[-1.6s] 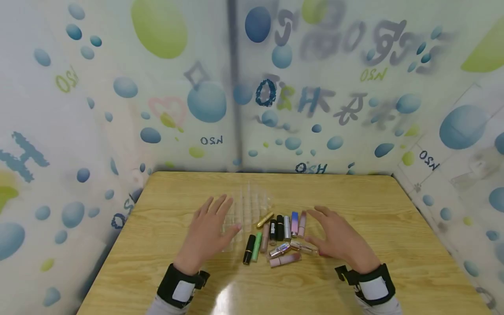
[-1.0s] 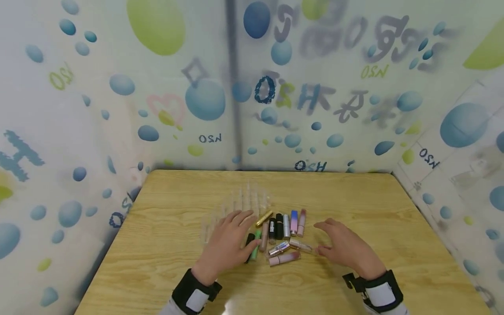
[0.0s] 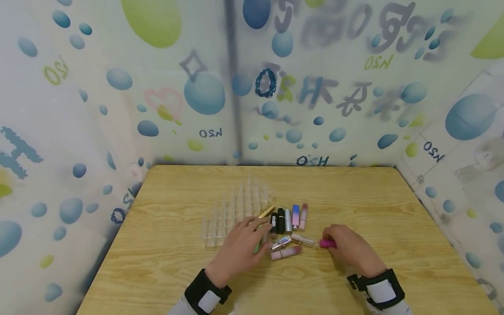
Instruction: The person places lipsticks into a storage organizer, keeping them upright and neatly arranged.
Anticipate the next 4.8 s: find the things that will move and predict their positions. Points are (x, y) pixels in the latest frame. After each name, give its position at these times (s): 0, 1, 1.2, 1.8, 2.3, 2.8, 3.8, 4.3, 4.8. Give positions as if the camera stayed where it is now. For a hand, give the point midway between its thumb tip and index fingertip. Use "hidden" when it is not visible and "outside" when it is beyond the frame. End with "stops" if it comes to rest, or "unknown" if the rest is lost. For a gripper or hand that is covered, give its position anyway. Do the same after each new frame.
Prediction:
hot pink lipstick: (328, 244) (304, 237) (299, 238) (288, 241) (286, 243) (285, 241) (279, 231) (277, 228) (271, 224)
left hand: (267, 236) (268, 239) (269, 238) (271, 241) (272, 245) (271, 243) (264, 233) (264, 236) (247, 224)
right hand: (321, 247) (293, 241) (288, 243) (279, 245) (275, 247) (275, 246) (279, 234) (276, 228) (270, 222)

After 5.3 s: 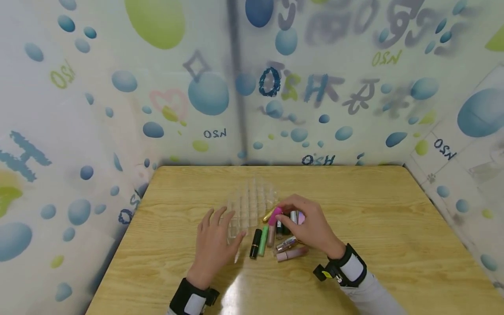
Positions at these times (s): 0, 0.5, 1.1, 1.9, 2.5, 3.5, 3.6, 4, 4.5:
hot pink lipstick: (275, 216) (269, 204) (261, 187) (257, 177) (257, 176) (258, 182) stops
right hand: (273, 214) (266, 201) (259, 184) (252, 174) (253, 172) (253, 179) stops

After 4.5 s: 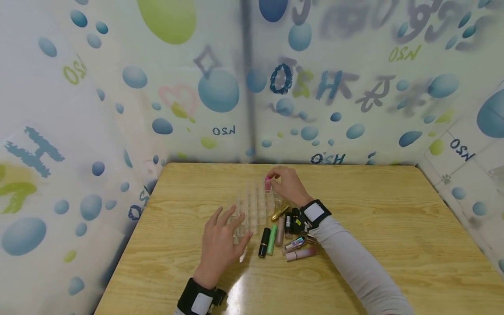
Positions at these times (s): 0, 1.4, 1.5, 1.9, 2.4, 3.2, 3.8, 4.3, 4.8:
pale pink lipstick: (316, 221) (316, 221) (316, 221) (316, 221) (319, 220) (323, 222) (303, 229) (292, 235) (290, 237)
left hand: (244, 224) (245, 224) (248, 224) (258, 226) (273, 230) (280, 234) (280, 231) (278, 235) (277, 239)
right hand: (264, 180) (290, 189) (295, 191) (313, 206) (314, 216) (325, 219) (304, 228) (293, 235) (291, 239)

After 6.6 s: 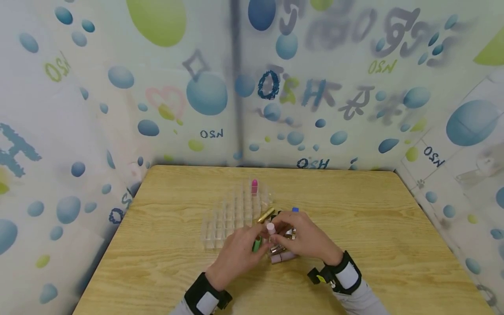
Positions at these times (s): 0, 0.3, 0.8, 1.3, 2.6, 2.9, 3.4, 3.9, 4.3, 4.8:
pale pink lipstick: (272, 231) (271, 232) (271, 232) (270, 232) (267, 215) (263, 204) (262, 190) (262, 183) (262, 184) (261, 189)
left hand: (266, 241) (267, 242) (266, 242) (266, 241) (231, 222) stops
right hand: (266, 235) (265, 235) (264, 235) (265, 231) (265, 212) (263, 202) (260, 185) (261, 178) (259, 178) (258, 182)

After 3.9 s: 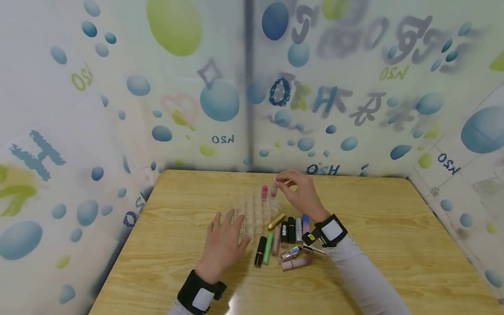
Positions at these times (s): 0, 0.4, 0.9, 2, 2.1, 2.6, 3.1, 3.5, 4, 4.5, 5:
pale pink lipstick: (274, 188) (273, 188) (273, 193) stops
blue and pink gradient lipstick: (306, 226) (306, 226) (306, 226) (306, 226) (306, 226) (306, 226) (306, 226) (306, 226) (312, 230) (317, 228) (322, 226)
right hand: (272, 183) (271, 182) (269, 187) (268, 193) (268, 193) (270, 193) (285, 198) (299, 215) (305, 222) (310, 227) (312, 228)

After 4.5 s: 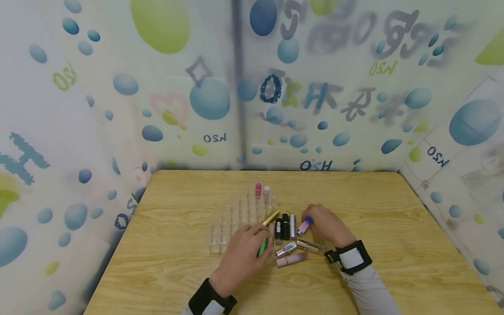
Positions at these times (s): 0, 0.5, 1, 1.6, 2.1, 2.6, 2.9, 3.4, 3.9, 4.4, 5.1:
blue and pink gradient lipstick: (305, 226) (307, 224) (293, 226) (282, 239) (283, 239) (284, 238) (284, 238) (282, 239) stops
left hand: (268, 242) (270, 246) (268, 239) (267, 237) (268, 242) (269, 240) (270, 239) (271, 240) (272, 240) (269, 237) (252, 227)
right hand: (304, 223) (305, 224) (290, 229) (278, 241) (279, 243) (279, 242) (278, 243) (270, 241) (267, 236) (269, 236) (269, 232)

